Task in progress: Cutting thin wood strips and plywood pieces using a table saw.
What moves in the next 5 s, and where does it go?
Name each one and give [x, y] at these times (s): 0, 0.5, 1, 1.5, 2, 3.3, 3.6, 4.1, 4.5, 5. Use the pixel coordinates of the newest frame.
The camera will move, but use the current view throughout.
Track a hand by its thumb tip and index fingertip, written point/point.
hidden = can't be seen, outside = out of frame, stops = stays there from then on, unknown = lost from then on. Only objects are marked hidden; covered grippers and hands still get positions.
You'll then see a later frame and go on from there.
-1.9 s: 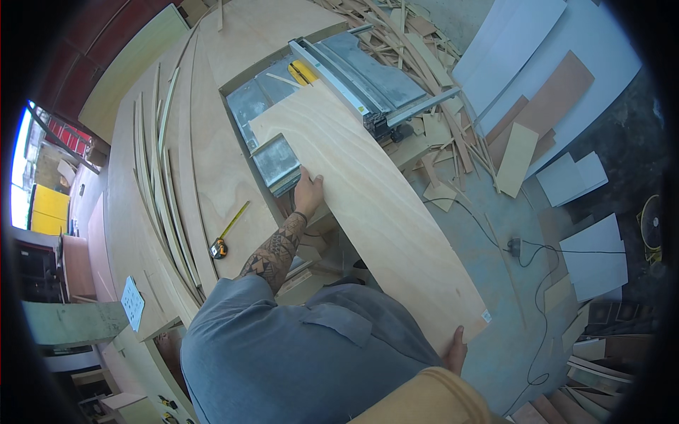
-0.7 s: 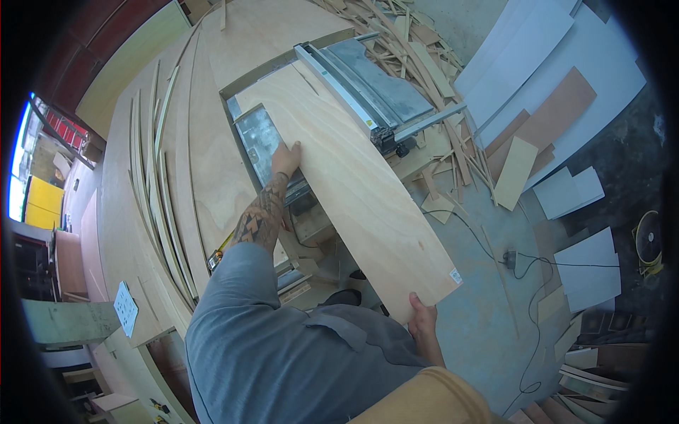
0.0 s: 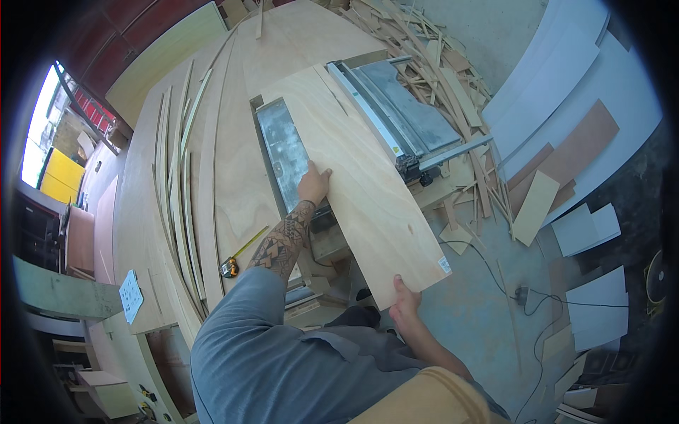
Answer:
notched plywood panel: [355, 175] [342, 150] [329, 133] [316, 125] [319, 113] [297, 72] [298, 74] [294, 75] [282, 80] [287, 76]
long narrow plywood strip with white label: hidden hidden hidden hidden hidden [326, 76] [330, 79] [331, 58] [308, 78] [207, 150]
left hand: [330, 171]/[308, 161] [334, 181]/[316, 162] [355, 232]/[350, 206] [345, 205]/[336, 183] [341, 185]/[331, 168] [307, 128]/[296, 119] [307, 128]/[297, 120] [304, 128]/[294, 120] [296, 124]/[280, 121] [253, 212]/[230, 207]
right hand: [397, 277]/[407, 272] [377, 238]/[387, 238] [361, 203]/[372, 217] [361, 194]/[361, 206] [349, 176]/[352, 188] [319, 64]/[323, 64] [325, 74]/[333, 71] [316, 44]/[317, 51] [296, 54]/[302, 61] [301, 120]/[301, 130]

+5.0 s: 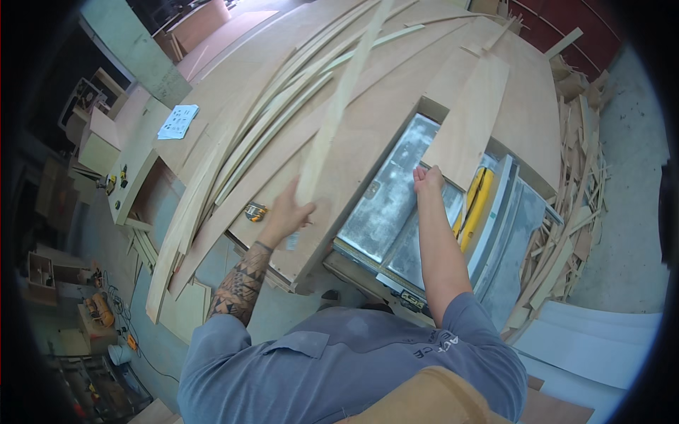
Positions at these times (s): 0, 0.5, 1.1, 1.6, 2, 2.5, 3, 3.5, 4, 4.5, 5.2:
notched plywood panel: [470, 114] [466, 107] [415, 200] [368, 308] [341, 357] [358, 352] [370, 341] [358, 342] [348, 357] [358, 356] [376, 334]
long narrow plywood strip with white label: [337, 106] [224, 155] [255, 122] stops
left hand: [313, 206]/[303, 177] [208, 207]/[196, 190] [321, 261]/[331, 243] [352, 272]/[352, 243] [354, 304]/[356, 276] [378, 295]/[381, 268] [384, 285]/[387, 264] [356, 304]/[359, 281] [349, 324]/[351, 308] [377, 298]/[385, 266] [395, 266]/[400, 237]
right hand: [438, 162]/[430, 166] [440, 147]/[435, 155] [360, 282]/[364, 274] [319, 408]/[324, 397] outside outside outside outside outside outside outside/[306, 423]

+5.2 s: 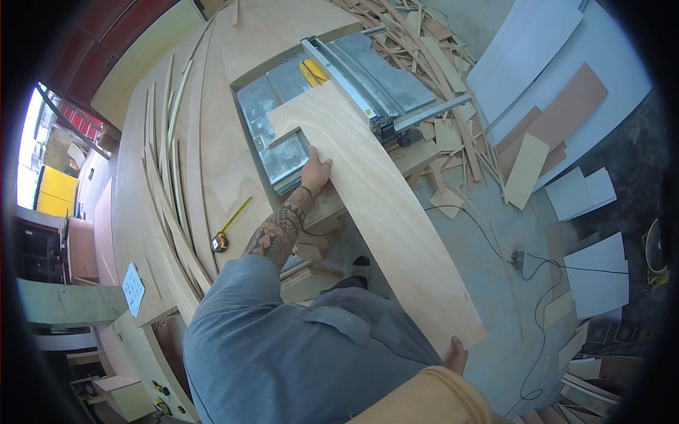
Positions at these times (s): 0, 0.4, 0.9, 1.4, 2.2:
notched plywood panel: [380, 204] [369, 187] [355, 166] [347, 153] [328, 128]
left hand: [329, 162]/[310, 149] [317, 140]/[299, 128] [306, 119]/[294, 117] [298, 112]/[282, 112] [312, 126]/[295, 120]
right hand: [457, 338]/[460, 332] [444, 316]/[451, 309] [430, 288]/[438, 283] [418, 265]/[425, 261] [388, 210]/[398, 211]

